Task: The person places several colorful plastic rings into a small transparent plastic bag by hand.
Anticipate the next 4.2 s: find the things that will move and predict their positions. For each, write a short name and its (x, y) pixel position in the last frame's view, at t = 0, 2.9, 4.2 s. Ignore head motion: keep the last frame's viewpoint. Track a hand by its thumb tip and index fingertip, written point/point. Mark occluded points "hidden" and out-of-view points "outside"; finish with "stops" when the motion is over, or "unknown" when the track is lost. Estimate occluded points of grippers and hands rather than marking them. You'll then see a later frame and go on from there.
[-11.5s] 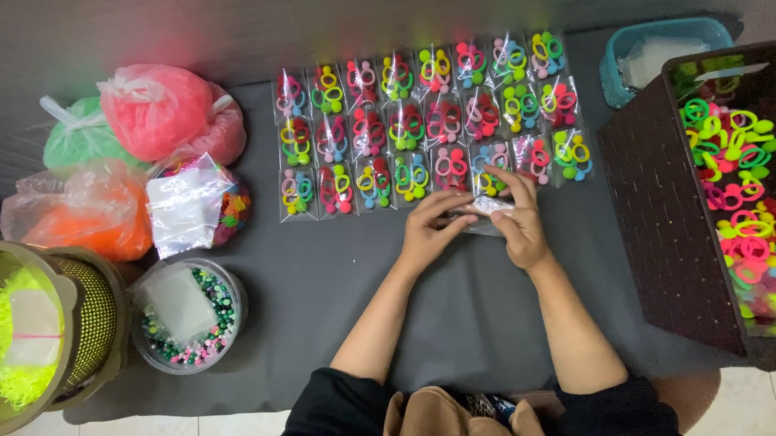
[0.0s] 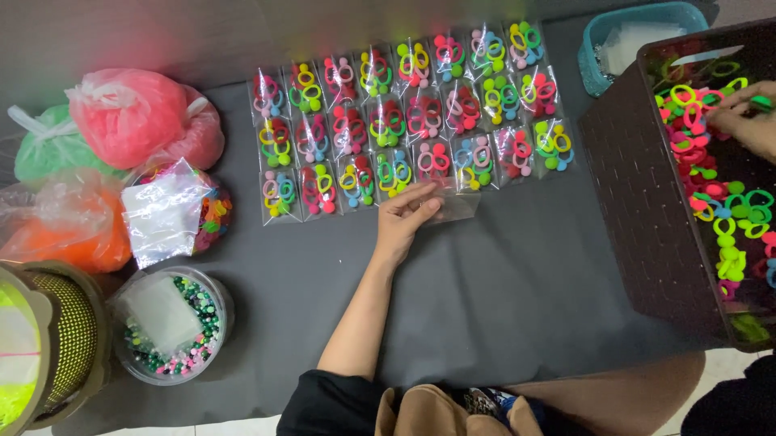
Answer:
green ring with lime bead: hidden (683, 206) (522, 196)

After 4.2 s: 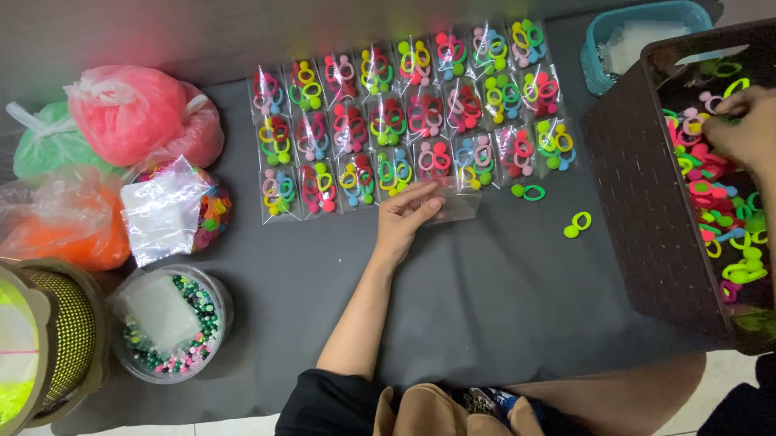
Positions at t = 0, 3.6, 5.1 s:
magenta ring with bead: hidden (674, 234) (483, 293)
pale pink ring with bead: hidden (743, 212) (444, 231)
right hand: (692, 121)/(713, 113) (692, 224)/(661, 216) (517, 215)/(526, 204)

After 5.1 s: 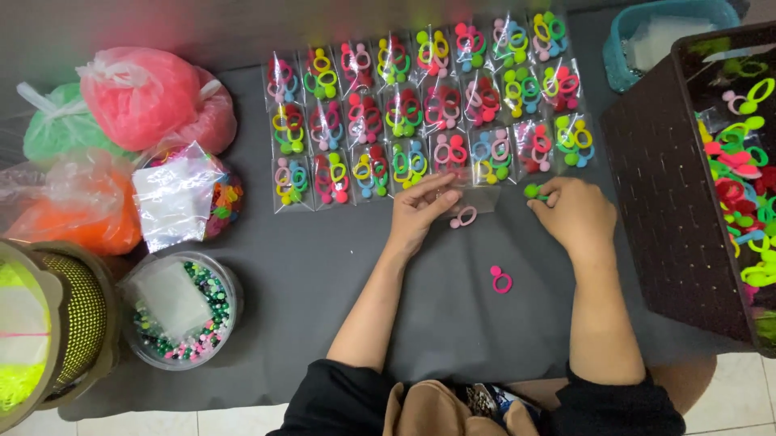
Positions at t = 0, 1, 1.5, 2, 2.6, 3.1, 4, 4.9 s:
small transparent plastic bag: (470, 200) (475, 202) (476, 203) (477, 206) (484, 221) (479, 215) (487, 227) (485, 210)
green ring with lime bead: (538, 193) (532, 194) (526, 183) (519, 188) (489, 210) (472, 201) (479, 205) (470, 192)
neon yellow ring with bead: (599, 224) (599, 224) (599, 224) (599, 224) (599, 224) (599, 224) (599, 224) (573, 207)
left hand: (459, 196)/(453, 174) (462, 199)/(456, 177) (464, 200)/(458, 178) (467, 201)/(460, 178) (481, 228)/(469, 171) (471, 210)/(465, 175) (474, 212)/(467, 185) (458, 198)/(462, 185)
right hand: (535, 206)/(545, 196) (524, 190)/(527, 187) (530, 184)/(541, 171) (520, 198)/(526, 168) (488, 215)/(501, 188) (484, 210)/(484, 193) (480, 212)/(480, 196) (560, 204)/(597, 190)

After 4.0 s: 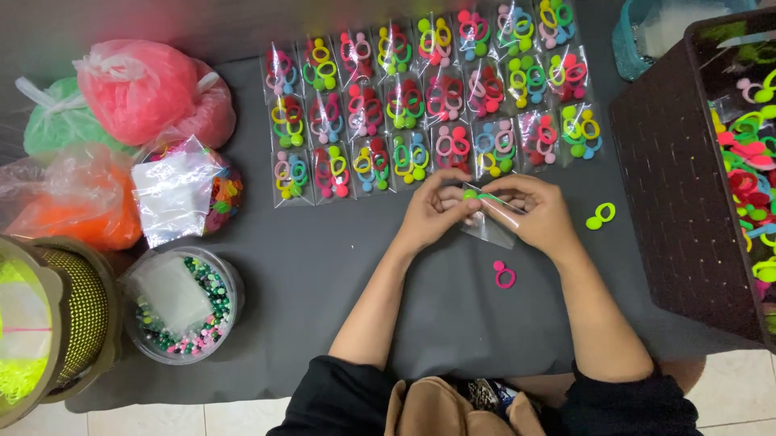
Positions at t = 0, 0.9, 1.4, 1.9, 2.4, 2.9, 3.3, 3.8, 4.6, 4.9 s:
small transparent plastic bag: (490, 219) (488, 201) stops
green ring with lime bead: (481, 196) (472, 183) (467, 177) (470, 176) (469, 176) (470, 176) (472, 185) stops
neon yellow ring with bead: (601, 216) (577, 198) (566, 190) (526, 191) (515, 185) (500, 190) (489, 209) (486, 213) (479, 200) (481, 204)
left hand: (477, 203)/(470, 177) (461, 189)/(464, 177) (456, 184)/(459, 173) (461, 181)/(461, 168) (460, 180)/(460, 167) (460, 181)/(460, 167) (463, 186)/(463, 171) (464, 186)/(463, 172) (471, 194)/(464, 172) (470, 195)/(456, 165)
right hand: (483, 203)/(483, 188) (565, 195)/(604, 180) (553, 181)/(555, 176) (527, 182)/(532, 174) (511, 187)/(521, 169) (512, 186)/(519, 182) (501, 203)/(491, 199) (512, 203)/(486, 213) (496, 203)/(488, 191) (501, 200)/(486, 194)

